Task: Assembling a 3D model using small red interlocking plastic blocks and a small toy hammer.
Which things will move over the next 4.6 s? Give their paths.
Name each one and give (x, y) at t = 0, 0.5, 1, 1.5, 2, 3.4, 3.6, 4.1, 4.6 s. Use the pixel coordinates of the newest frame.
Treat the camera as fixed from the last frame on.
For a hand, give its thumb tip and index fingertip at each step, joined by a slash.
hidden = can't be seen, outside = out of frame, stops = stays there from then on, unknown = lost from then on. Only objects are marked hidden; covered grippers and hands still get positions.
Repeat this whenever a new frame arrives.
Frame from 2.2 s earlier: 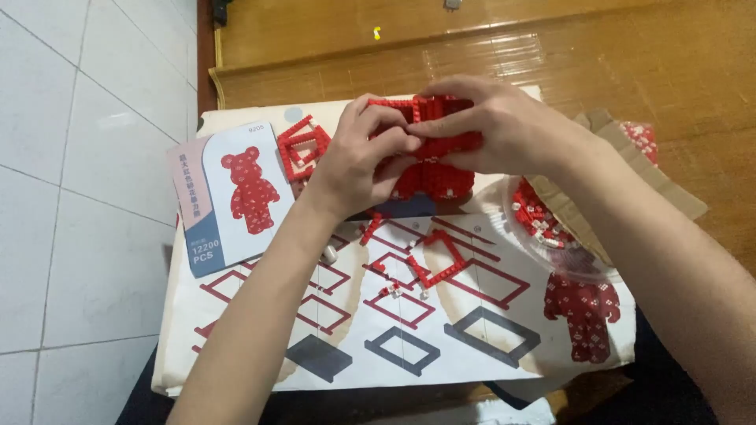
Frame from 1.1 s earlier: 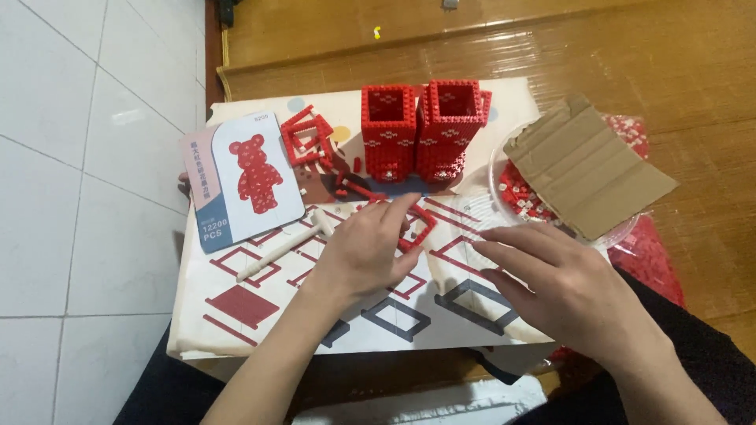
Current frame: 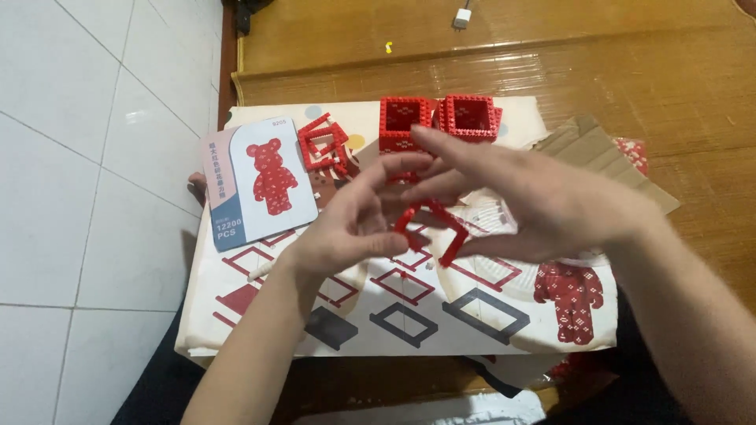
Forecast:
red block square frame: (431, 233) (416, 105) (412, 104) (412, 107) (441, 92) (442, 148) (446, 146) (456, 165) (458, 163)
left hand: (409, 249)/(435, 161) (412, 126)/(408, 78) (391, 114)/(401, 86) (403, 127)/(401, 87) (418, 140)/(401, 106) (390, 182)/(374, 168) (420, 167)/(416, 160) (433, 177)/(428, 164) (436, 176)/(430, 157)
right hand: (456, 258)/(427, 131) (469, 130)/(434, 99) (452, 115)/(435, 94) (454, 112)/(437, 97) (416, 152)/(457, 51) (448, 158)/(447, 134) (446, 167)/(447, 141) (454, 185)/(453, 164) (455, 180)/(452, 161)

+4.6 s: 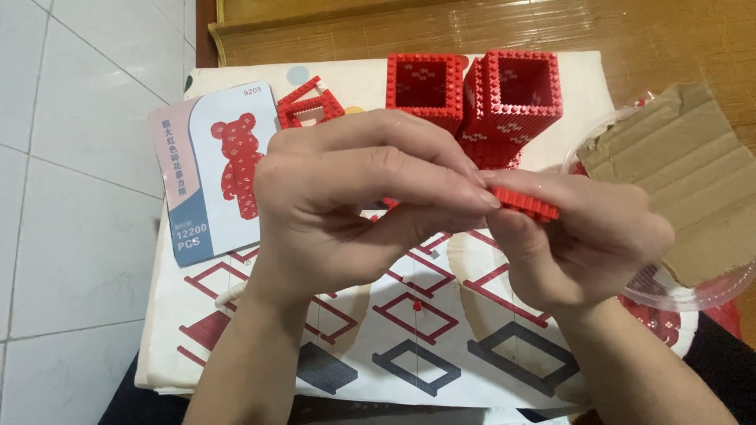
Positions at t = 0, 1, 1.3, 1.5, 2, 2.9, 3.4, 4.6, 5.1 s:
red block square frame: (514, 203) (464, 176) (420, 108) (425, 111) (395, 145) (505, 181) (499, 174) (501, 159) (519, 165)
left hand: (475, 220)/(474, 203) (454, 170)/(465, 153) (388, 101)/(388, 88) (404, 108)/(393, 86) (390, 148)/(375, 125) (342, 212)/(347, 198) (433, 189)/(425, 197) (458, 165)/(457, 166) (477, 181)/(473, 142)
right hand: (498, 214)/(493, 182) (462, 224)/(473, 147) outside outside (416, 207)/(450, 148) (529, 182)/(520, 149) (502, 185)/(511, 148) (482, 169)/(488, 141) (516, 188)/(520, 149)

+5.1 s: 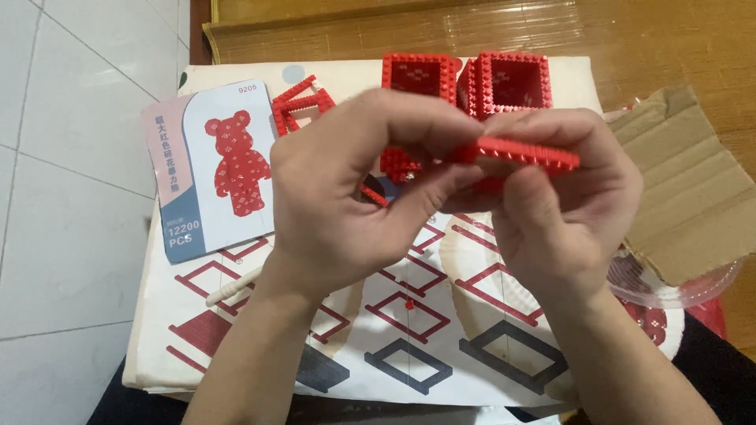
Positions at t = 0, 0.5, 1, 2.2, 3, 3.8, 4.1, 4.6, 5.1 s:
red block square frame: (514, 159) (534, 167) (528, 168) (484, 129) (440, 39) (428, 72) stops
left hand: (472, 175)/(469, 135) (499, 203)/(446, 136) (486, 199)/(429, 131) (451, 128)/(450, 89) (437, 106)/outside (382, 72)/(410, 49) (375, 64)/(400, 22) (427, 97)/(417, 44) (409, 100)/(414, 32)
right hand: (511, 182)/(515, 145) (538, 179)/(528, 160) (526, 183)/(518, 159) (523, 109)/(503, 73) (489, 53)/outside (475, 97)/(453, 68) (471, 100)/(456, 69) (463, 78)/(441, 58) (479, 34)/outside

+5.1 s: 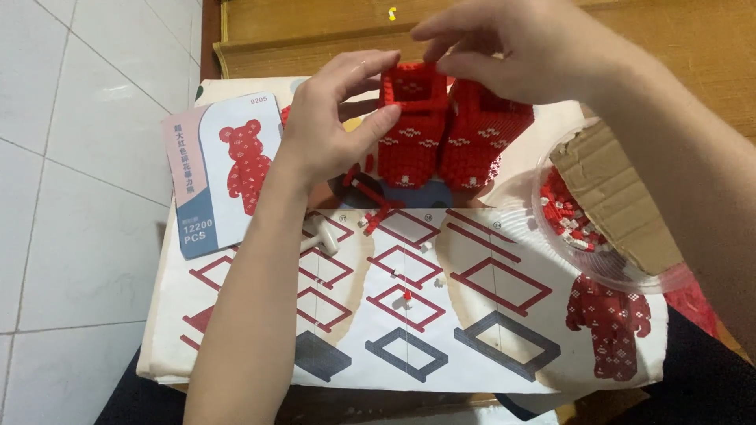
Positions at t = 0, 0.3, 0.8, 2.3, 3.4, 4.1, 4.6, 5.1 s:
red block square frame: (413, 87) (413, 88) (411, 89) (415, 91) (524, 176) (542, 180) (511, 151) (471, 124)
left hand: (395, 112)/(398, 56) (383, 115)/(396, 58) (378, 111)/(391, 59) (397, 139)/(393, 46) (471, 201)/(478, 167) (494, 190)/(496, 163) (471, 177)/(480, 137) (427, 132)/(424, 99)
right hand: (453, 57)/(425, 29) (455, 101)/(430, 68) (451, 109)/(422, 49) (455, 78)/(427, 63) (538, 173)/(529, 158) (566, 179)/(560, 170) (520, 146)/(499, 134) (461, 175)/(465, 153)

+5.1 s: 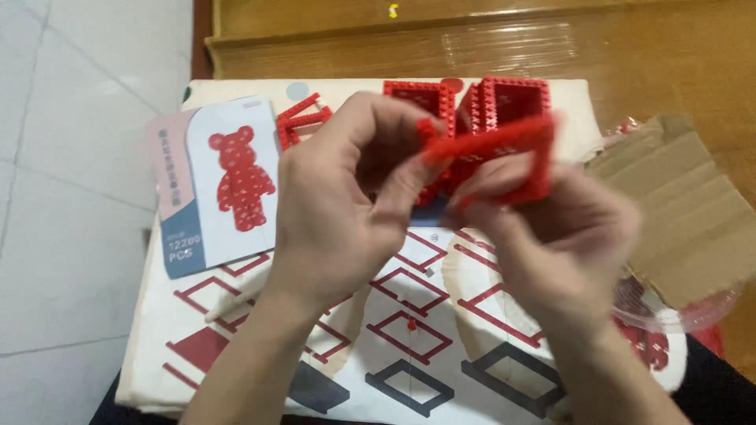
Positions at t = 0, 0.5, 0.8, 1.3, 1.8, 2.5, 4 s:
red block square frame: (490, 159) (571, 148) (607, 131) (603, 93) (580, 102) (554, 119) (499, 181)
red block frame with white bits: (302, 130) (302, 130) (302, 130) (302, 130) (302, 130) (273, 168) (278, 202)
short red block strip: hidden (445, 180) (407, 161) hidden hidden (306, 239) (306, 239)
left hand: (439, 167)/(437, 132) (453, 202)/(422, 132) (413, 163)/(372, 126) (336, 259)/(339, 254) (346, 269)/(348, 246) (270, 152)/(284, 135) (419, 252)/(454, 214)
right hand: (476, 214)/(482, 191) (538, 219)/(535, 189) (542, 204)/(536, 182) (567, 142)/(581, 101) (546, 153)/(558, 112) (513, 169)/(532, 143) (493, 263)/(490, 223)

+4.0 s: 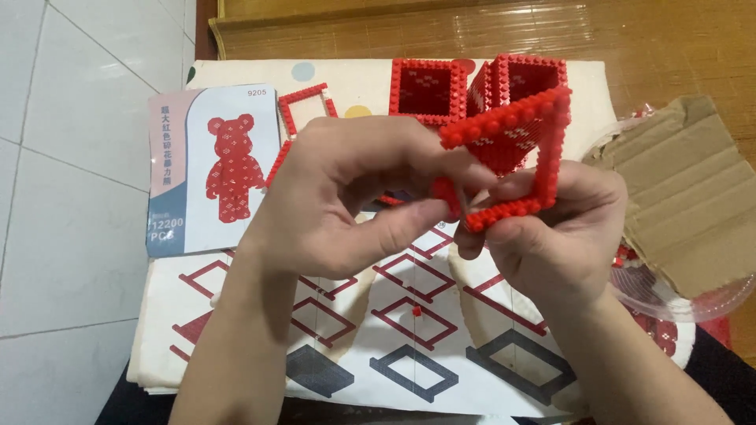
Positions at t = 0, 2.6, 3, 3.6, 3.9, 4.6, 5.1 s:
red block square frame: (517, 153) outside (529, 1) (437, 64) (425, 87) (432, 86) (430, 103)
left hand: (431, 223)/(470, 183) (525, 112)/(511, 107) (402, 112)/(404, 85) (402, 111)/(419, 87) (396, 124)/(420, 103) (396, 112)/(400, 103) (399, 144)/(398, 113)
right hand: (507, 237)/(505, 198) (748, 77)/outside (535, 57)/outside (538, 67)/(541, 0) (457, 123)/(449, 61) (461, 132)/(432, 79) (453, 101)/(446, 89)

